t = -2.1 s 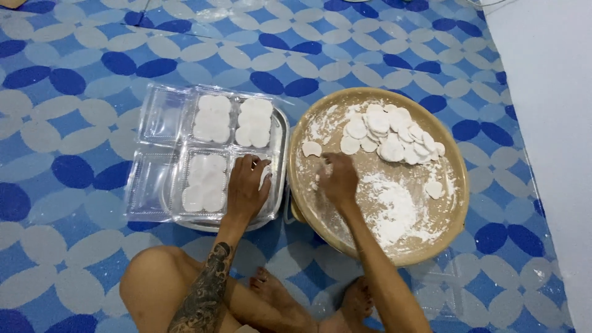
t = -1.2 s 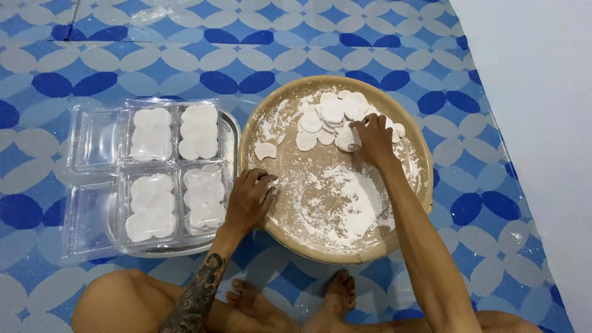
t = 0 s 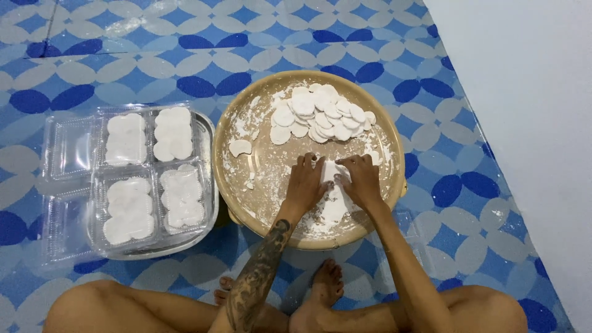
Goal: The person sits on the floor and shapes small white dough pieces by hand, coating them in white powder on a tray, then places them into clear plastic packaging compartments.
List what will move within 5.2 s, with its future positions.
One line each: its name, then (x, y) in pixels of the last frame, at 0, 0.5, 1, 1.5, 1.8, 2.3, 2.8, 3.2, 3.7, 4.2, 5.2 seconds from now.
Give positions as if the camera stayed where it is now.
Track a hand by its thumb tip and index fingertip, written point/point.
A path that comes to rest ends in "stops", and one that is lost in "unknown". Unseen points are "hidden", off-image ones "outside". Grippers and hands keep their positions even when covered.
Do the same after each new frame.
white dough disc: (331, 173) (329, 169) (303, 191) (302, 191) (300, 185) (301, 186) (294, 184) (294, 177) stops
left hand: (326, 185)/(322, 161) (325, 187)/(326, 161) (276, 197)/(279, 178) (299, 204)/(300, 176) (293, 188)/(295, 175) (293, 192)/(296, 175) (290, 185)/(288, 173) (289, 184)/(286, 167) stops
right hand: (343, 179)/(338, 165) (337, 177)/(335, 167) (320, 196)/(314, 182) (305, 194)/(311, 183) (305, 190)/(307, 180) (300, 191)/(304, 182) (296, 186)/(299, 176) (296, 178)/(300, 171) stops

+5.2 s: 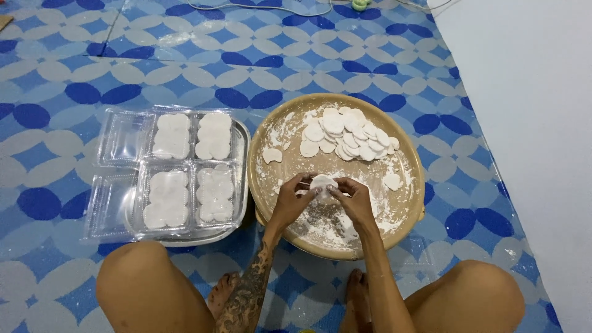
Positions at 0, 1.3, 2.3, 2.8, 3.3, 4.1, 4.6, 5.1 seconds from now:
white dough disc: (323, 185) (207, 175) hidden hidden (207, 177) stops
left hand: (320, 190)/(317, 174) (202, 178)/(194, 167) (204, 180)/(185, 174) (222, 170)/(213, 164) (297, 171)/(294, 157) (304, 157)/(303, 140) (305, 148)/(298, 138) (308, 148)/(299, 142)
right hand: (326, 190)/(329, 180) (217, 180)/(220, 172) (216, 189)/(214, 182) (229, 178)/(228, 170) (312, 170)/(313, 162) (360, 141)/(341, 145) stops

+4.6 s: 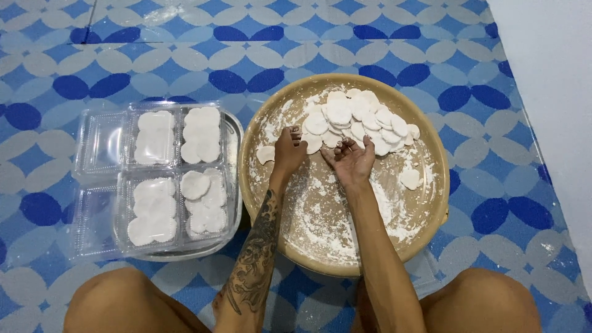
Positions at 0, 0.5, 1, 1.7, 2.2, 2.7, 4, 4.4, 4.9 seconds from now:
white dough disc: (312, 143) (313, 143) (313, 144) (307, 166) (343, 205) (355, 224) (348, 230) stops
left hand: (306, 145)/(298, 131) (309, 144)/(299, 136) (309, 148)/(297, 141) (305, 168)/(294, 158) (312, 205)/(309, 182) (313, 234)/(315, 214) (307, 239)/(309, 227) stops
right hand: (367, 135)/(346, 140) (365, 133)/(345, 139) (350, 139)/(339, 144) (320, 162)/(312, 174) (350, 207)/(344, 197) (369, 225)/(362, 218) (361, 242)/(355, 236) (360, 241)/(357, 237) (357, 241)/(360, 219)

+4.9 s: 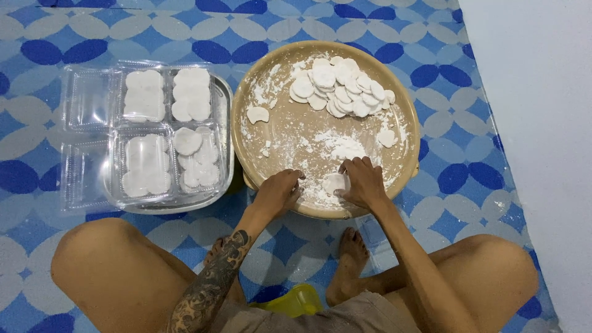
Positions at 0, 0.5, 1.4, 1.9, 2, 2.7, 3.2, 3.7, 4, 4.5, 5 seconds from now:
white dough disc: (335, 184) (341, 179) (341, 180) (341, 181) (340, 180) (314, 174) (294, 172) (299, 164) (312, 171) (303, 153) (303, 147)
left hand: (296, 192)/(301, 179) (296, 191)/(300, 179) (295, 190)/(301, 179) (296, 192)/(300, 179) (296, 191)/(300, 179) (286, 176)/(287, 166) (275, 174)/(275, 166) (274, 178)/(276, 167) (282, 178)/(282, 166) (300, 157)/(301, 142) (301, 155)/(299, 139)
right hand: (340, 193)/(343, 173) (347, 192)/(344, 187) (339, 192)/(351, 175) (338, 190)/(352, 177) (335, 190)/(354, 178) (317, 172)/(322, 173) (304, 181)/(298, 176) (307, 175)/(296, 158) (318, 173)/(313, 164) (306, 159)/(307, 149) (306, 152)/(307, 145)

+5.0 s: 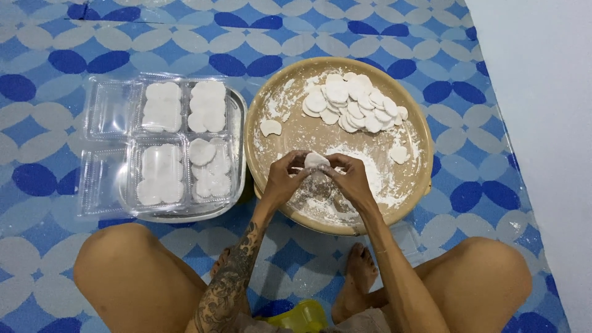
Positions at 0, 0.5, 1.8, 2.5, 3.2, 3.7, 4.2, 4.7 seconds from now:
white dough disc: (315, 162) (317, 164) (308, 162) (314, 164) (317, 165) (302, 162) (222, 147) (217, 149)
left hand: (313, 170)/(311, 154) (313, 166)/(313, 158) (306, 161)/(299, 142) (314, 168)/(305, 147) (312, 166)/(309, 157) (298, 162)/(297, 154) (219, 149)/(214, 143) (212, 155)/(206, 149)
right hand: (318, 167)/(319, 160) (319, 170)/(320, 162) (307, 183)/(324, 149) (315, 171)/(321, 160) (316, 170)/(319, 164) (304, 163)/(306, 159) (230, 149)/(234, 137) (224, 152)/(227, 144)

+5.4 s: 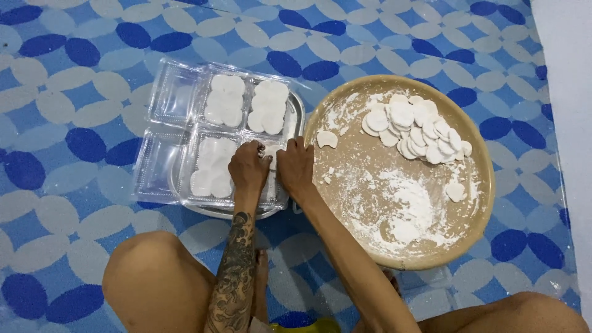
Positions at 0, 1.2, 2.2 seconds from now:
white dough disc: (434, 155) (434, 155) (412, 170)
left hand: (269, 160)/(261, 152) (370, 172)/(374, 163) (363, 173)/(366, 165)
right hand: (282, 158)/(283, 159) (422, 176)/(429, 170) (412, 177)/(418, 174)

